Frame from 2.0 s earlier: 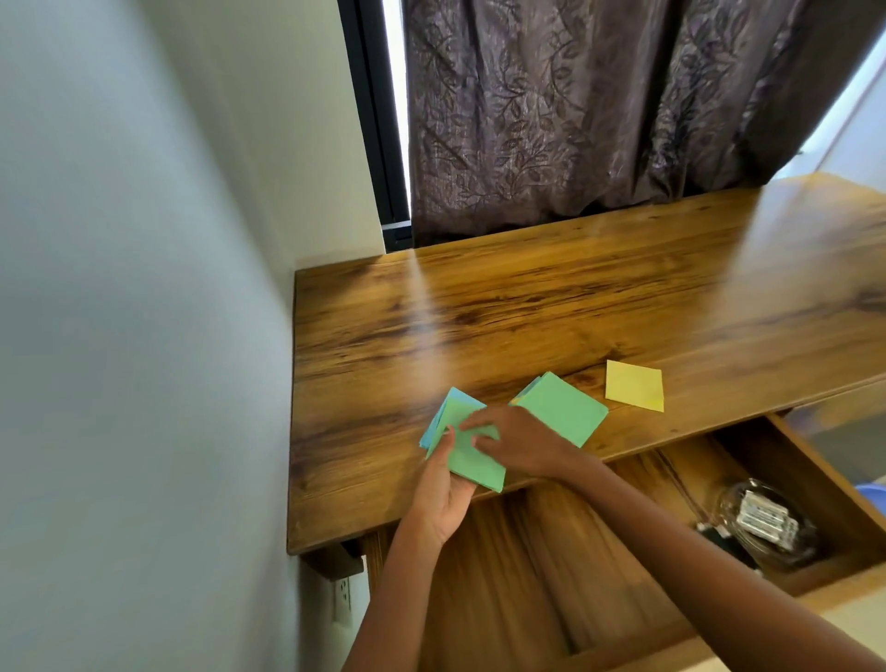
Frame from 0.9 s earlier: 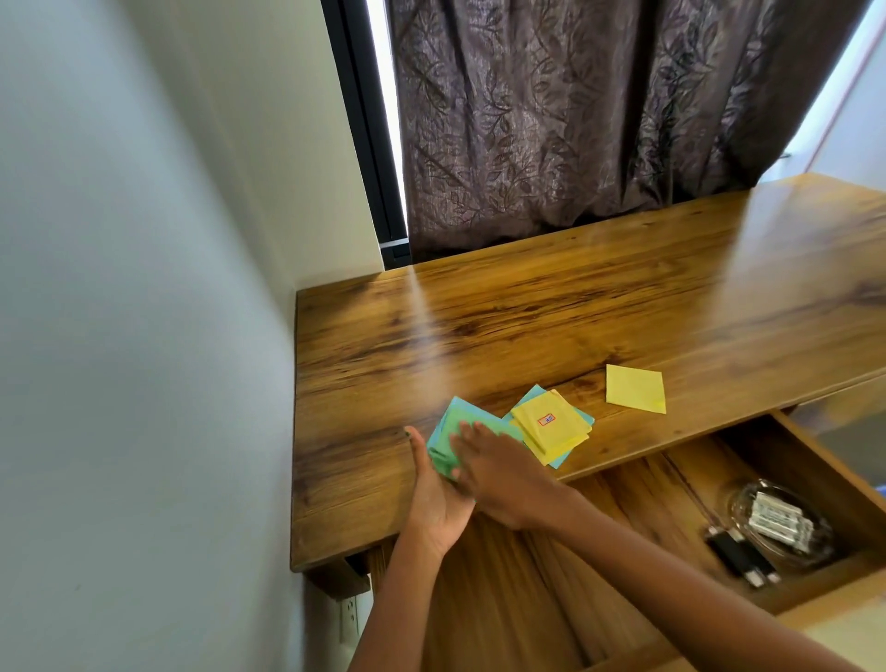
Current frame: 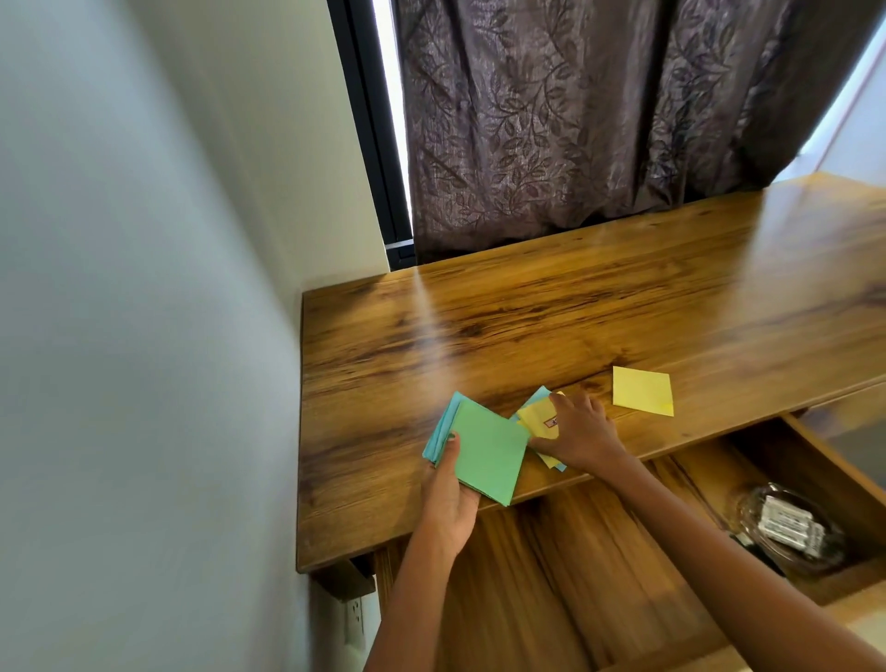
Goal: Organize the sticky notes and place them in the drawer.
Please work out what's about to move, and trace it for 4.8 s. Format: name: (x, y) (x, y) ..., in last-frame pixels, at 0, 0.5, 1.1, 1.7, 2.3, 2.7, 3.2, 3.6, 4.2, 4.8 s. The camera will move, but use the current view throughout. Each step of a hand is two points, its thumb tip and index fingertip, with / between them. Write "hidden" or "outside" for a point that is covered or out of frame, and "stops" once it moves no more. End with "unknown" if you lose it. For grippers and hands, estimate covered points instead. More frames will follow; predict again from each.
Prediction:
stack of blue and green sticky notes: (478, 448) (480, 450) (482, 449) (483, 449) (482, 450) (483, 451) (464, 446) (427, 412) (439, 432) (453, 440)
blue sticky note pad: (537, 400) (537, 400) (537, 400) (551, 401) (547, 358) (515, 370) (491, 464) (439, 421) (436, 436) (451, 447)
yellow sticky note pad with label: (548, 421) (586, 398) (608, 385) (618, 402) stops
left hand: (463, 441)/(461, 431) (460, 442)/(463, 432) (462, 442)/(465, 431) (463, 443)/(467, 433) (463, 441)/(467, 430) (461, 438)/(468, 429) (472, 432)/(456, 430) (422, 396)/(401, 394) (428, 427)/(417, 418) (438, 449)/(430, 428)
right hand: (526, 439)/(555, 390) (569, 412)/(595, 377) (601, 399)/(608, 374) (549, 409)/(553, 380) (575, 331)/(572, 332) (524, 333)/(517, 329) (466, 418)/(473, 395) (451, 413)/(451, 401) (456, 399)/(456, 404) (462, 439)/(464, 417)

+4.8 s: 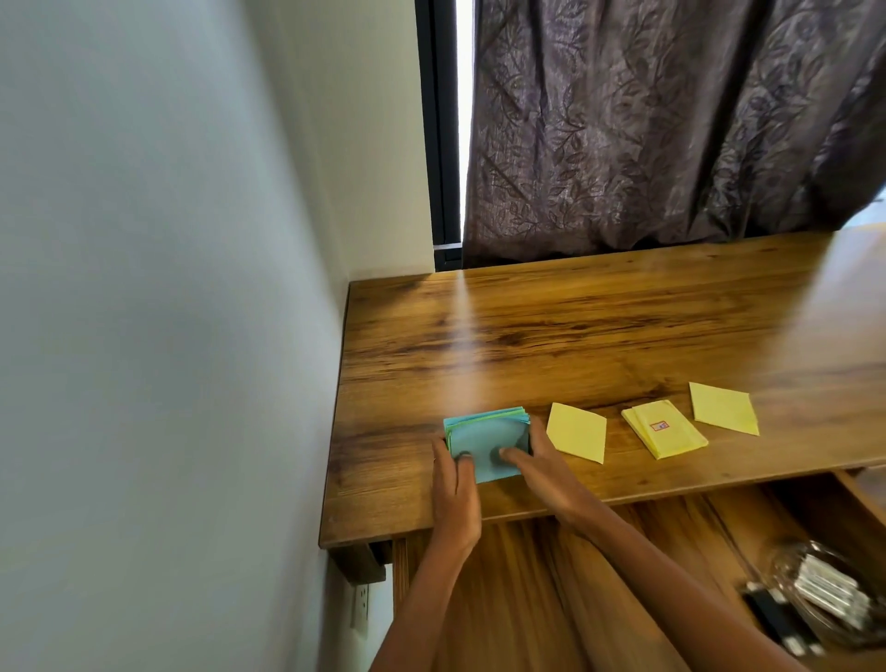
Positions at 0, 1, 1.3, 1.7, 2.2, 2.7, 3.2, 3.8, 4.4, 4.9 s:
stack of blue and green sticky notes: (487, 442) (471, 653) (471, 652) (463, 668) (462, 670) (473, 626) stops
blue sticky note pad: (489, 448) (472, 653) (472, 652) (463, 668) (462, 671) (473, 626) stops
yellow sticky note pad with label: (663, 428) (663, 428) (663, 428) (663, 428) (663, 428) (663, 428) (653, 422) (662, 418) (498, 452) (491, 460)
left hand: (469, 450)/(463, 428) (448, 477)/(435, 442) (446, 479)/(435, 442) (446, 477)/(434, 442) (445, 479)/(434, 446) (446, 479)/(436, 442) (460, 465)/(446, 429) (479, 461)/(480, 434) (488, 436)/(507, 439) (484, 458)/(486, 450)
right hand: (494, 443)/(499, 422) (485, 642)/(485, 605) (480, 643)/(493, 583) (489, 652)/(490, 601) (485, 635)/(461, 600) (467, 562)/(452, 548) (627, 449)/(655, 414) (677, 441)/(683, 413) (535, 497)/(510, 460) (562, 446)/(575, 409)

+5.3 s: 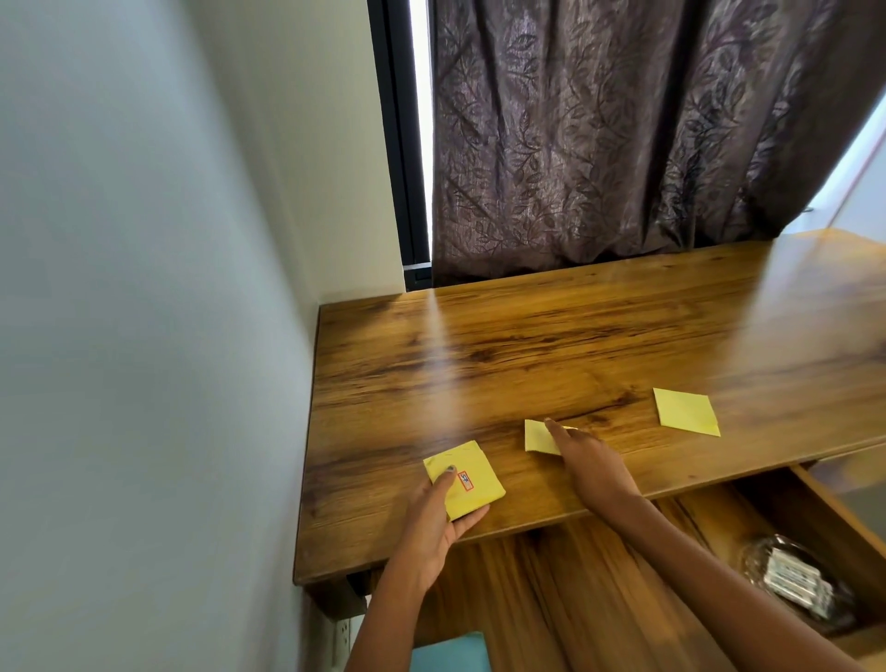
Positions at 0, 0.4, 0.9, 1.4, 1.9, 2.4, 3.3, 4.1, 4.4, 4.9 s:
yellow sticky note: (544, 436) (468, 457) (458, 469) (459, 476) (471, 483) (473, 483) hidden hidden hidden hidden
yellow sticky note: (687, 412) (687, 412) (687, 412) (687, 412) (680, 404) (602, 414) (475, 473) hidden hidden hidden
left hand: (459, 477)/(460, 470) (444, 463)/(463, 460) (463, 474)/(468, 463) (456, 477)/(465, 468) (463, 478)/(465, 469) (467, 476)/(463, 464) (469, 459)/(471, 446) (458, 466)/(439, 455) (461, 481)/(446, 467) (462, 488)/(453, 473)
right hand: (562, 455)/(549, 407) (496, 517)/(488, 483) (469, 486)/(471, 478) (454, 500)/(464, 484) (652, 414)/(686, 411) (619, 435)/(609, 430) (489, 472)/(488, 431) (479, 449)/(470, 464) (479, 450)/(471, 464) (484, 465)/(472, 458)

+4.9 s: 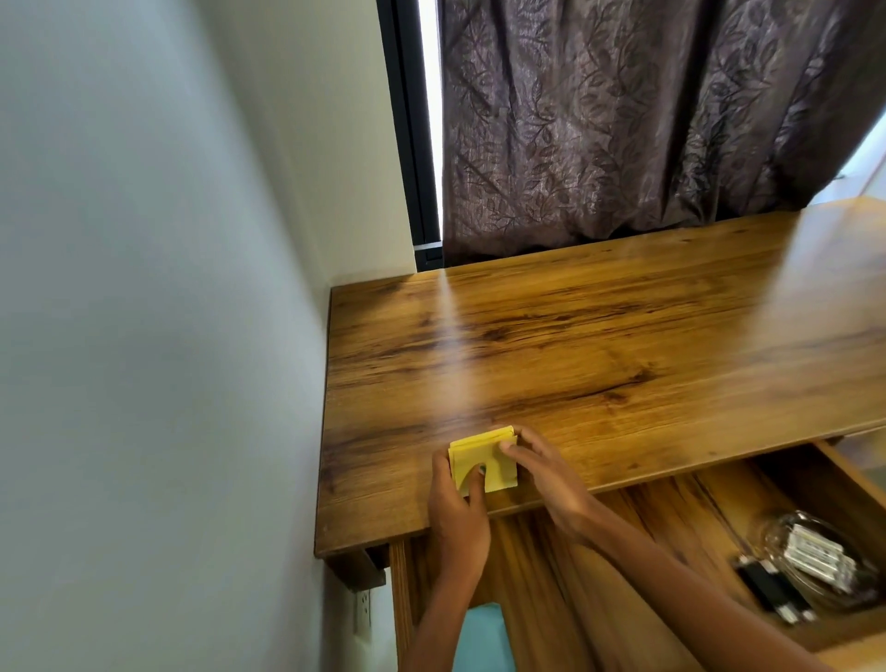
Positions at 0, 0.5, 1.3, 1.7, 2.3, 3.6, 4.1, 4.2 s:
yellow sticky note pad with label: (483, 460) (487, 565) outside stops
left hand: (477, 467)/(468, 452) (438, 465)/(445, 447) (446, 485)/(441, 455) (447, 485)/(442, 456) (446, 486)/(441, 456) (604, 624)/(578, 566) (657, 647)/(633, 605) (705, 627)/(664, 574)
right hand: (500, 444)/(487, 436) (504, 552)/(486, 532) (479, 669)/(485, 604) (485, 630)/(476, 584) (502, 624)/(492, 573) (598, 654)/(589, 639) (750, 633)/(758, 658) (782, 594)/(758, 595)

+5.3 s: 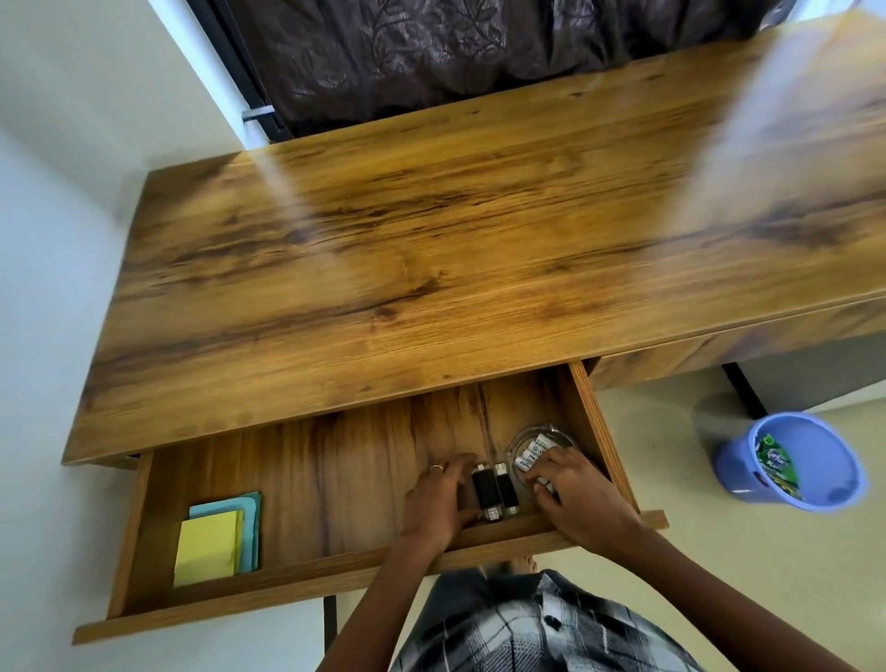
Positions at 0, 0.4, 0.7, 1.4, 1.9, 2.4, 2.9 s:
wooden desk drawer: (374, 492) (374, 492) (374, 492) (368, 493) (355, 458) (336, 424) (327, 424)
left hand: (482, 508)/(476, 451) (484, 500)/(490, 448) (480, 493)/(491, 444) (492, 569)/(469, 486) (471, 476)/(438, 397) (439, 413)/(421, 369) (440, 407)/(420, 362)
right hand: (532, 476)/(518, 461) (535, 472)/(524, 461) (550, 465)/(535, 450) (468, 561)/(490, 492) (450, 478)/(481, 392) (478, 383)/(471, 360) (474, 389)/(470, 359)

